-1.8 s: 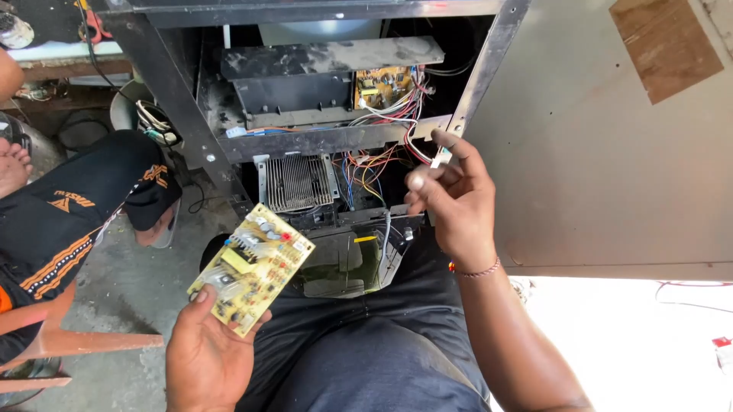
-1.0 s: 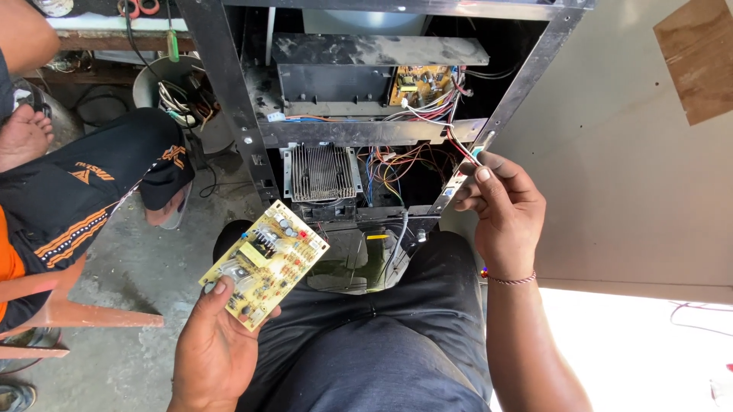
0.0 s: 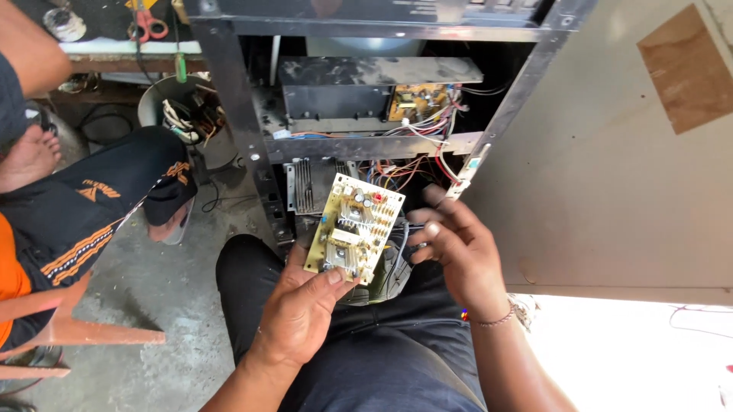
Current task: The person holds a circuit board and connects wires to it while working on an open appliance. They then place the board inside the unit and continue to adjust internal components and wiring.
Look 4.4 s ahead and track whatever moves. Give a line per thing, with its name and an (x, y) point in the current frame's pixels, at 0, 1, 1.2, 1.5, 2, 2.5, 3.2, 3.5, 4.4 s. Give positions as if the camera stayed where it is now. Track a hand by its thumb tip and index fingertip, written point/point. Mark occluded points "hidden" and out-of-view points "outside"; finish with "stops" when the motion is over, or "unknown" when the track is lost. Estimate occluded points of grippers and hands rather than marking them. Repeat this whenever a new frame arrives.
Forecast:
yellow circuit board: (354, 230) (393, 246) (386, 259) (378, 260) (396, 255) (407, 236) (419, 231) stops
left hand: (337, 274)/(332, 229) (392, 295)/(371, 235) (394, 280)/(383, 208) (391, 254)/(389, 235) (401, 237)/(401, 210) (408, 220)/(413, 201) (428, 208)/(424, 194) (426, 204)/(423, 190) (430, 206)/(430, 191)
right hand: (431, 226)/(430, 193) (423, 244)/(419, 237) (416, 254)/(410, 243) (469, 204)/(481, 204) (451, 185)/(446, 184) (452, 182)/(448, 186) (449, 177)/(448, 176) stops

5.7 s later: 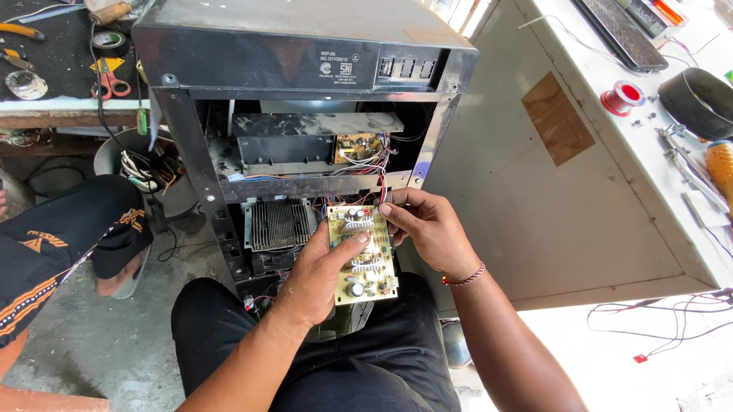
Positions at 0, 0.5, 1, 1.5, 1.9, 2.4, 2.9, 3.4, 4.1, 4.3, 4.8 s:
yellow circuit board: (362, 254) (361, 253) (367, 254) (366, 258) (361, 244) (357, 226) (356, 228) (360, 234) (357, 237) (357, 240) (360, 244)
left hand: (368, 235)/(363, 218) (368, 232)/(363, 215) (376, 240)/(371, 226) (373, 251)/(367, 229) (373, 249)/(359, 229) (368, 243)/(358, 199) (369, 246)/(359, 202) (372, 255)/(359, 207) (370, 249)/(359, 206) (369, 249)/(358, 211) (361, 226)/(366, 209)

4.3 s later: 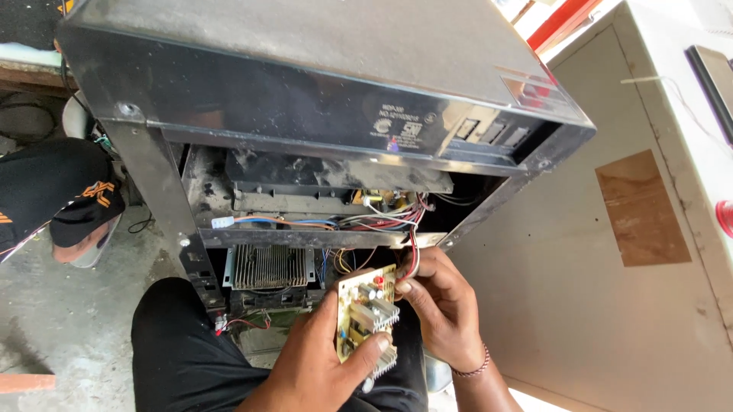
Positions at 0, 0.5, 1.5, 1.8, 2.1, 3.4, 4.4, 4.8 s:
yellow circuit board: (366, 320) (372, 342) (372, 322) (378, 321) (380, 316) (372, 349) (361, 334) (360, 321)
red, white and black wire bundle with connector: (415, 257) (420, 269) (421, 264) (426, 271) (424, 258) (412, 283) (406, 264) (410, 270)
left hand: (380, 339)/(372, 278) (380, 326)/(385, 288) (382, 331)/(370, 301) (392, 343)/(383, 288) (392, 342)/(385, 269) (381, 343)/(383, 297) (370, 341)/(368, 301) (370, 344)/(363, 284)
right hand: (403, 281)/(398, 281) (409, 287)/(405, 290) (410, 283)/(406, 272) (416, 288)/(410, 293) (412, 280)/(408, 278) (413, 256)/(416, 237) (422, 280)/(415, 266) (407, 300)/(407, 286)

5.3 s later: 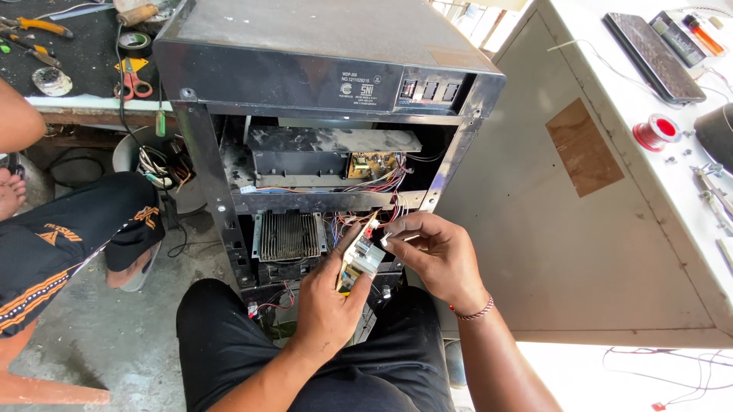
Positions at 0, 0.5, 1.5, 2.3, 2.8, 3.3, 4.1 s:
right hand: (387, 243)/(389, 234) (384, 241)/(384, 229) (393, 235)/(405, 232) (398, 230)/(415, 234) (390, 234)/(399, 228) (388, 234)/(380, 226) (383, 234)/(381, 229)

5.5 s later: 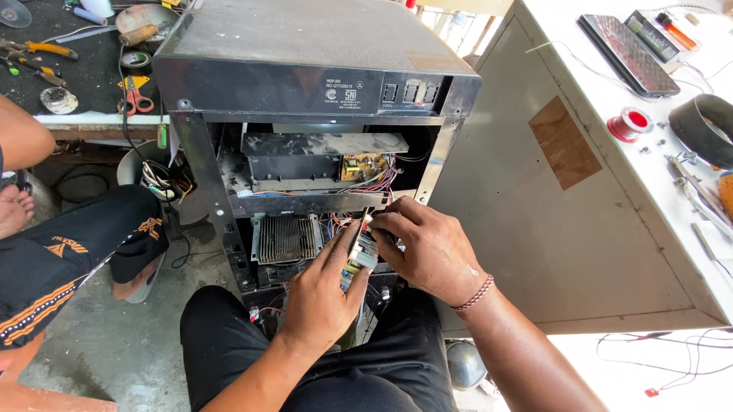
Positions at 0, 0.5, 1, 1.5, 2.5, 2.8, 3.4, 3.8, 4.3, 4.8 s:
yellow circuit board: (359, 254) (358, 255) (360, 257) (360, 257) (352, 269) (351, 261) (352, 260) (347, 255) (354, 271) (369, 285)
red, white and black wire bundle with connector: (388, 200) (388, 201) (388, 201) (387, 201) (377, 216) stops
left hand: (367, 268)/(355, 222) (367, 271)/(355, 222) (368, 271)/(357, 221) (371, 271)/(359, 219) (364, 262)/(337, 238) (362, 256)/(330, 241) (345, 267)/(339, 252) (346, 285)/(339, 264) (351, 307)/(350, 281) (358, 335)/(352, 299)
right hand: (378, 229)/(374, 227) (378, 233)/(374, 224) (378, 232)/(379, 225) (381, 231)/(376, 227) (421, 257)/(423, 234) (462, 336)/(466, 327) unknown

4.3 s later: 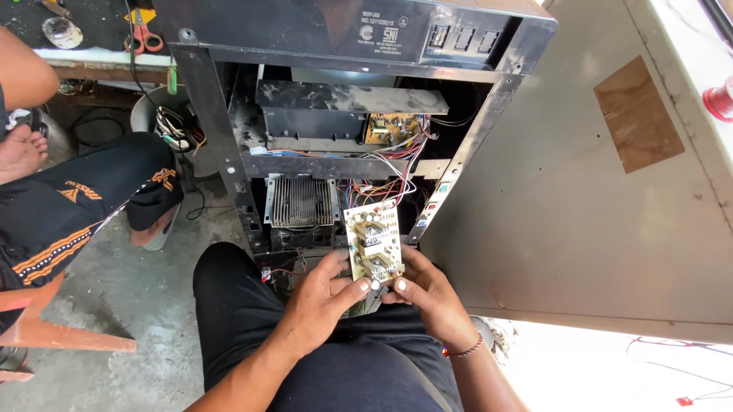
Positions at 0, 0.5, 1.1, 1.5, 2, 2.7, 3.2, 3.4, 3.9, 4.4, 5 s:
yellow circuit board: (373, 243) (388, 259) (395, 265) (397, 265) (396, 265) (397, 258) (403, 262) (401, 262) (385, 234) (392, 219) (392, 219)
red, white and black wire bundle with connector: (403, 187) (403, 187) (403, 187) (403, 187) (413, 202) (410, 195) (410, 187) stops
left hand: (368, 282)/(368, 253) (374, 312)/(369, 272) (369, 270)/(359, 226) (397, 232)/(386, 196) (393, 212)/(396, 203) (396, 195)/(391, 175) (392, 170)/(386, 150) (370, 166)/(370, 149) (354, 164)/(355, 145) stops
right hand: (396, 281)/(389, 245) (416, 272)/(402, 268) (421, 282)/(408, 276) (419, 287)/(408, 278) (421, 288)/(408, 280) (425, 281)/(410, 272) (429, 281)/(415, 274) (428, 281)/(412, 275) (397, 257)/(392, 251) (418, 255)/(425, 239) (404, 181)/(412, 159)

